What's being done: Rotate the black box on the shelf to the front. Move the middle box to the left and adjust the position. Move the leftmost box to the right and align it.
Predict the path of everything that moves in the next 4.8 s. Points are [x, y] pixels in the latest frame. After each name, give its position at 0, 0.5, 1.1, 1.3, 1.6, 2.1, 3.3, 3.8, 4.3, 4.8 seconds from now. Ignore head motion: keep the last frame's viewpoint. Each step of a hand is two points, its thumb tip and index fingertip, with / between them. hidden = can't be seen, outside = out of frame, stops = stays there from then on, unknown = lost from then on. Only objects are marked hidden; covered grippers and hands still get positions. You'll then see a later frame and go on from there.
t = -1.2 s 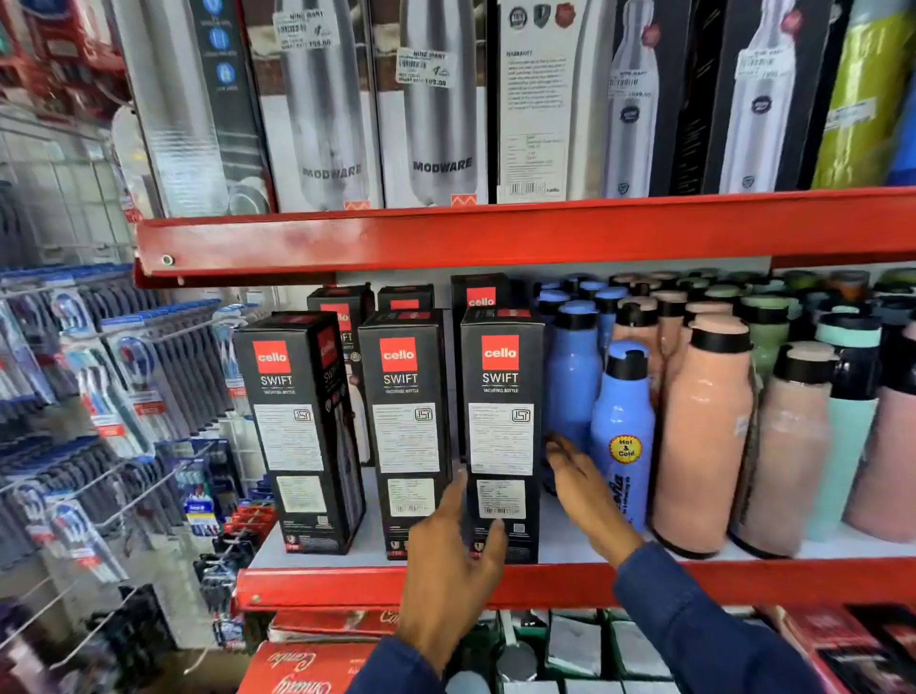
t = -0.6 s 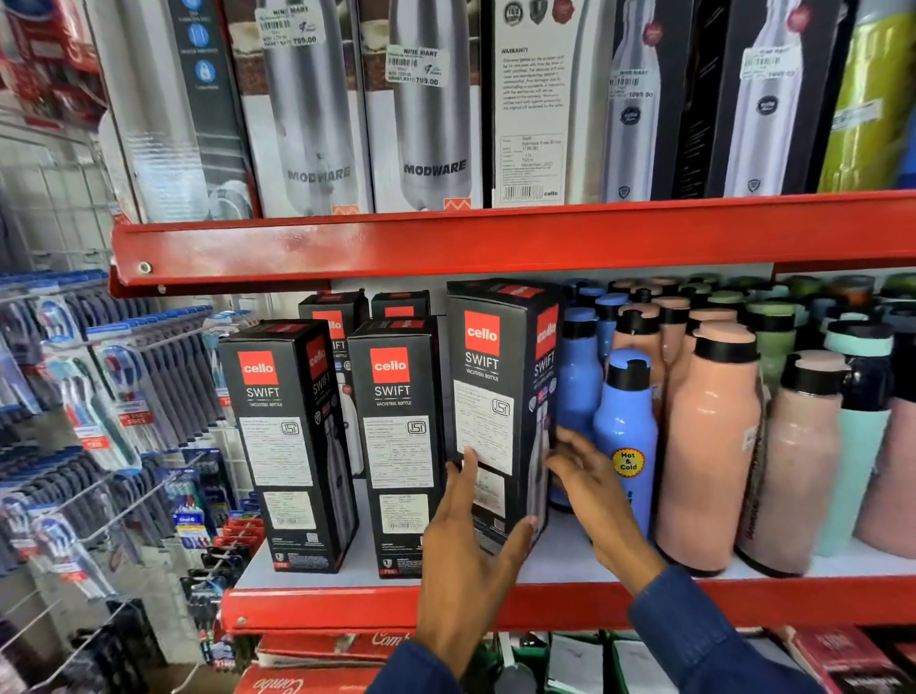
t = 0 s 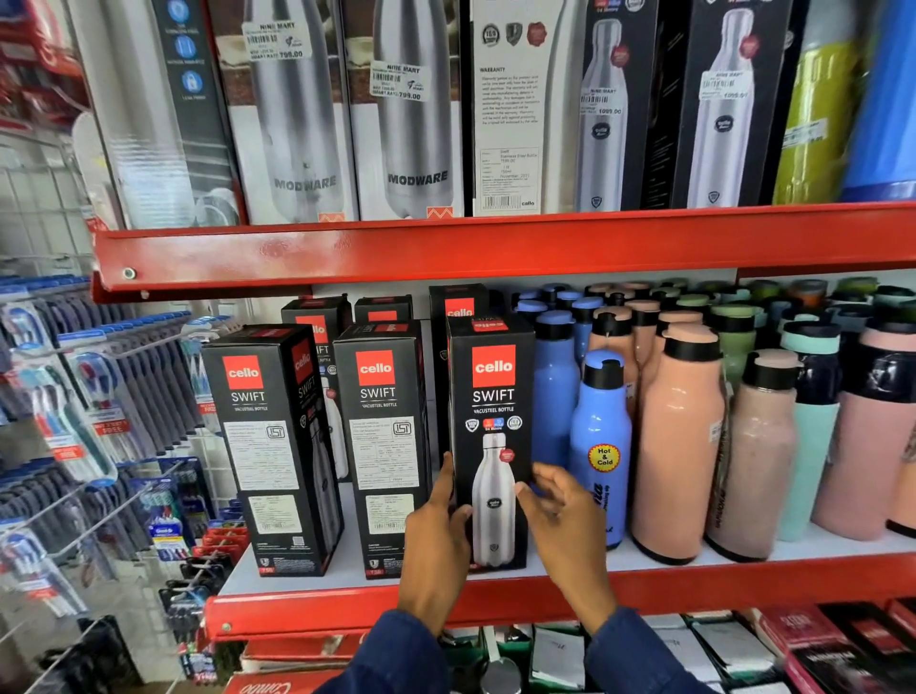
black Cello Swift bottle box: [385, 449] [385, 449] [383, 444] [377, 447] [356, 440] [390, 428] [387, 448] stops
black Cello Swift bottle box: [272, 451] [272, 451] [272, 451] [272, 451] [272, 451] [272, 451] [268, 449] [269, 441] [296, 451] [295, 455]
left hand: [462, 506]/[449, 448] [459, 543]/[450, 500] [378, 502]/[349, 452] [393, 515]/[354, 448] [398, 505]/[339, 441] [370, 507]/[339, 419] [274, 511]/[234, 458] [269, 512]/[244, 442] [275, 513]/[271, 450] [262, 561]/[258, 517]
right hand: [520, 491]/[525, 466] [549, 506]/[549, 479] [419, 495]/[425, 447] [422, 483]/[415, 443] [420, 478]/[401, 450] [409, 484]/[431, 446] [282, 488]/[293, 449] [291, 490]/[312, 452] [308, 513]/[312, 492] [311, 549]/[316, 536]

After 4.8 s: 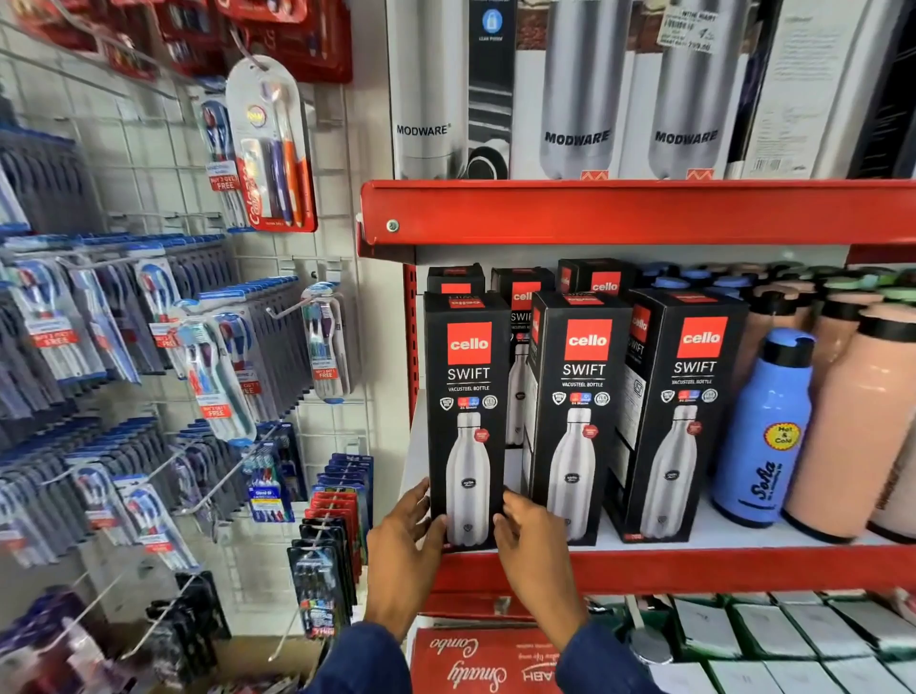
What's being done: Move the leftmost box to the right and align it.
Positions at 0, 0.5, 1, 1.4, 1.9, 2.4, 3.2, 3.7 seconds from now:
black Cello Swift bottle box: [676, 415] [676, 415] [676, 415] [676, 415] [676, 415] [676, 415] [676, 415] [657, 417]
left hand: [443, 522]/[429, 480] [442, 534]/[428, 488] [453, 531]/[459, 513] [561, 540]/[530, 491] [544, 519]/[521, 480] [536, 528]/[518, 500] [658, 524]/[655, 492] [673, 532]/[628, 481]
right hand: [498, 512]/[496, 500] [503, 532]/[501, 504] [566, 546]/[555, 532] [602, 546]/[609, 502] [600, 542]/[599, 490] [606, 554]/[603, 500] [730, 528]/[730, 498] [714, 533]/[689, 494]

